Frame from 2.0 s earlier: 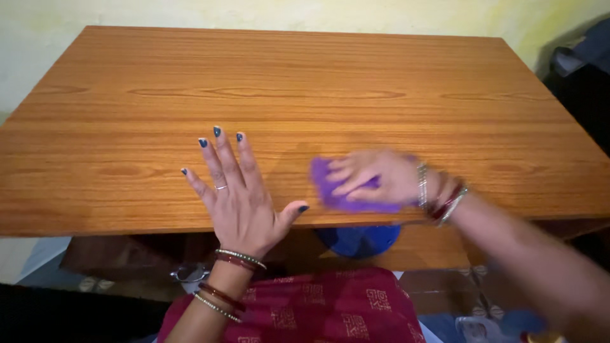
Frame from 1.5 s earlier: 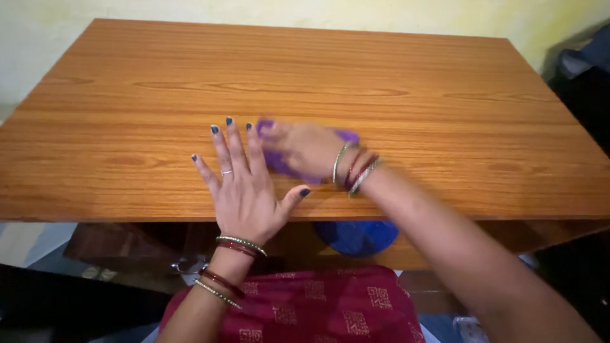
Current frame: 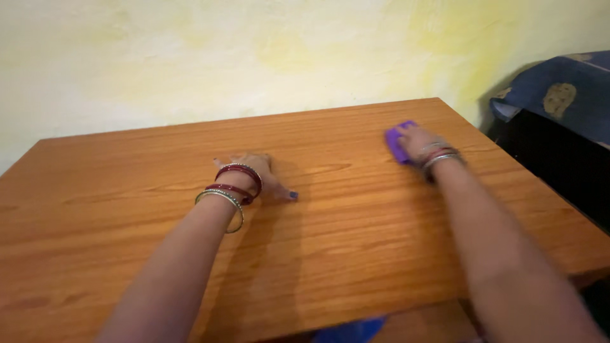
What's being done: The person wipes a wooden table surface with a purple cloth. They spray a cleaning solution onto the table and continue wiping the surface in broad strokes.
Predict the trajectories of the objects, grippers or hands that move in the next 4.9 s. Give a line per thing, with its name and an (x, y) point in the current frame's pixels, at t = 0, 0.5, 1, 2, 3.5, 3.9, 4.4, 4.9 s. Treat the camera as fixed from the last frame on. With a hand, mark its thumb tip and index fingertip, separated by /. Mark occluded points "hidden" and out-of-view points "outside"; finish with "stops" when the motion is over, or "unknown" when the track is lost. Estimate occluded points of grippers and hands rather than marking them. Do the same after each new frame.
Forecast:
purple cloth: (412, 145) (349, 133) (313, 128) (445, 116) (362, 243) (239, 264) (395, 169) (498, 216)
left hand: (294, 202)/(268, 175) (299, 202)/(273, 171) (292, 204)/(267, 181) (291, 200)/(270, 179) (228, 317)/(160, 248) (227, 307)/(166, 248) (234, 299)/(172, 245) (229, 296)/(168, 243)
right hand: (404, 142)/(399, 136) (328, 124)/(334, 120) (299, 118)/(295, 118) (432, 104)/(440, 101) (341, 237)/(339, 205) (208, 272)/(204, 238) (382, 162)/(382, 151) (480, 199)/(487, 183)

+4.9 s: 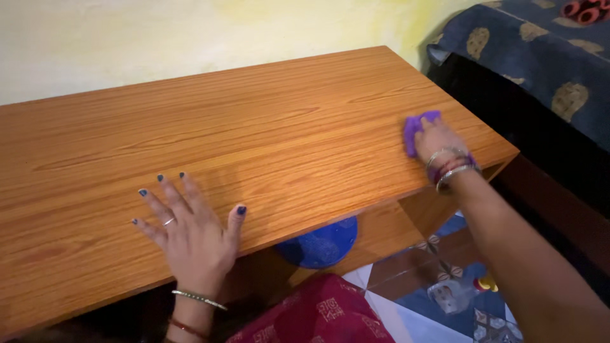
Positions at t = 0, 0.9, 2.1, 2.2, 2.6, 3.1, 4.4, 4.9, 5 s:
purple cloth: (432, 142) (238, 219) (187, 229) (186, 235) (137, 127) (172, 227) (233, 120) (281, 194) (303, 207)
left hand: (241, 206)/(181, 177) (149, 250)/(61, 215) (176, 234)/(84, 211) (174, 233)/(83, 209) (178, 222)/(85, 197) (174, 229)/(78, 206) (263, 209)/(191, 175) (265, 214)/(200, 180) (288, 213)/(227, 175)
right hand: (419, 130)/(424, 118) (226, 240)/(200, 222) (188, 263)/(143, 250) (187, 263)/(131, 260) (130, 130)/(102, 123) (165, 265)/(136, 261) (232, 127)/(207, 118) (282, 208)/(251, 212) (303, 228)/(275, 228)

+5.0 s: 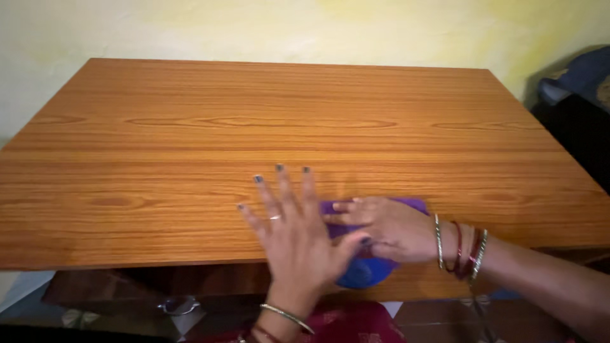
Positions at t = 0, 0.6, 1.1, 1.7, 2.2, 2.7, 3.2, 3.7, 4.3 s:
purple cloth: (372, 226) (402, 110) (461, 209) (491, 180) (495, 134) (600, 164) (542, 225) (307, 232) (485, 141)
left hand: (360, 231)/(302, 171) (426, 229)/(363, 161) (487, 251)/(433, 167) (490, 247)/(436, 173) (492, 239)/(438, 165) (494, 245)/(434, 170) (397, 229)/(331, 158) (278, 204)/(230, 164) (337, 174)/(307, 136)
right hand: (366, 249)/(335, 240) (399, 117)/(380, 103) (453, 222)/(424, 212) (479, 192)/(452, 173) (489, 138)/(475, 122) (583, 152)/(581, 149) (520, 214)/(525, 192) (276, 253)/(272, 213) (469, 135)/(471, 118)

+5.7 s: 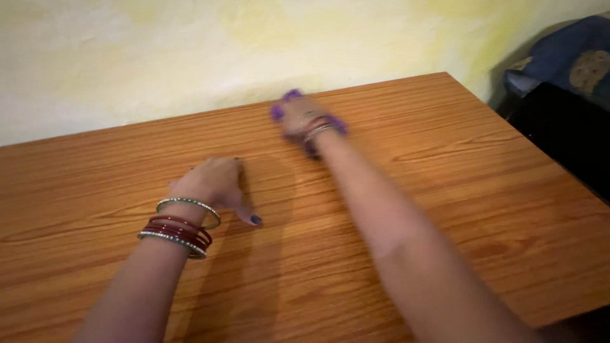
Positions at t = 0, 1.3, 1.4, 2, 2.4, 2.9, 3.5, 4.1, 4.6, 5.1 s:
purple cloth: (304, 118) (516, 143) (543, 156) (605, 260) (288, 275) outside (186, 183) (139, 229) (219, 131) (238, 197)
left hand: (255, 229)/(239, 184) (246, 211)/(229, 171) (245, 210)/(228, 171) (237, 198)/(210, 136) (144, 295)/(79, 246) (91, 320)/(58, 283) (222, 168)/(206, 169) (154, 235)/(158, 216) (238, 122)/(234, 122) (259, 198)/(257, 170)
right hand: (291, 124)/(280, 118) (484, 128)/(520, 118) (504, 143)/(536, 132) (550, 240)/(561, 210) (248, 287)/(259, 229) (128, 263)/(132, 246) (321, 217)/(330, 169) (328, 227)/(333, 174) (326, 222)/(329, 172) (294, 227)/(306, 183)

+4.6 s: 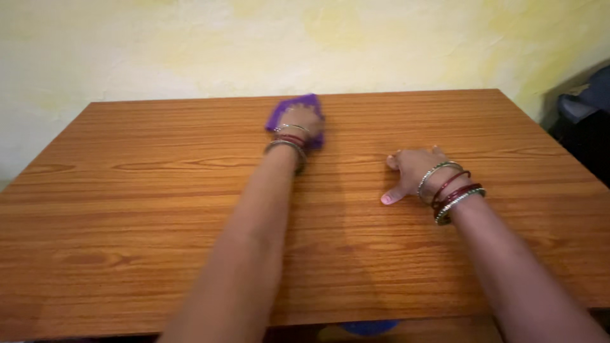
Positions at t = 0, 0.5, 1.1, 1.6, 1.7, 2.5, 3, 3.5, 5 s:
purple cloth: (297, 121) (315, 174) (46, 155) (173, 113) (219, 111) (40, 149) (217, 156) (97, 195) (3, 299)
left hand: (316, 116)/(310, 115) (334, 176)/(332, 155) (70, 150)/(72, 151) (190, 107)/(187, 112) (236, 103)/(234, 105) (45, 142)/(47, 137) (234, 149)/(233, 142) (113, 180)/(120, 174) (45, 277)/(38, 256)
right hand: (385, 204)/(390, 166) (362, 201)/(372, 171) (277, 193)/(270, 142) (282, 192)/(271, 140) (284, 191)/(274, 142) (283, 197)/(273, 146) (286, 195)/(279, 147) (289, 195)/(283, 148) (244, 282)/(243, 214)

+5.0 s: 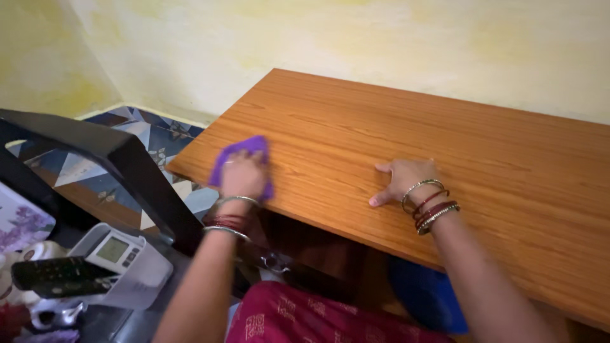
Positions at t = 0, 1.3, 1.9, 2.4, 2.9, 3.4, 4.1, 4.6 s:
purple cloth: (242, 169) outside (609, 202) (413, 204) (539, 202) (410, 189) (490, 142) (398, 130)
left hand: (262, 164)/(258, 153) (420, 197)/(387, 165) (422, 200)/(388, 158) (410, 205)/(380, 165) (421, 211)/(384, 162) (416, 206)/(379, 160) (425, 218)/(389, 166) (423, 186)/(399, 144)
right hand: (372, 208)/(380, 167) outside (578, 189)/(583, 179) (381, 203)/(372, 182) (512, 196)/(502, 177) (388, 194)/(377, 184) (470, 140)/(466, 123) (385, 131)/(378, 120)

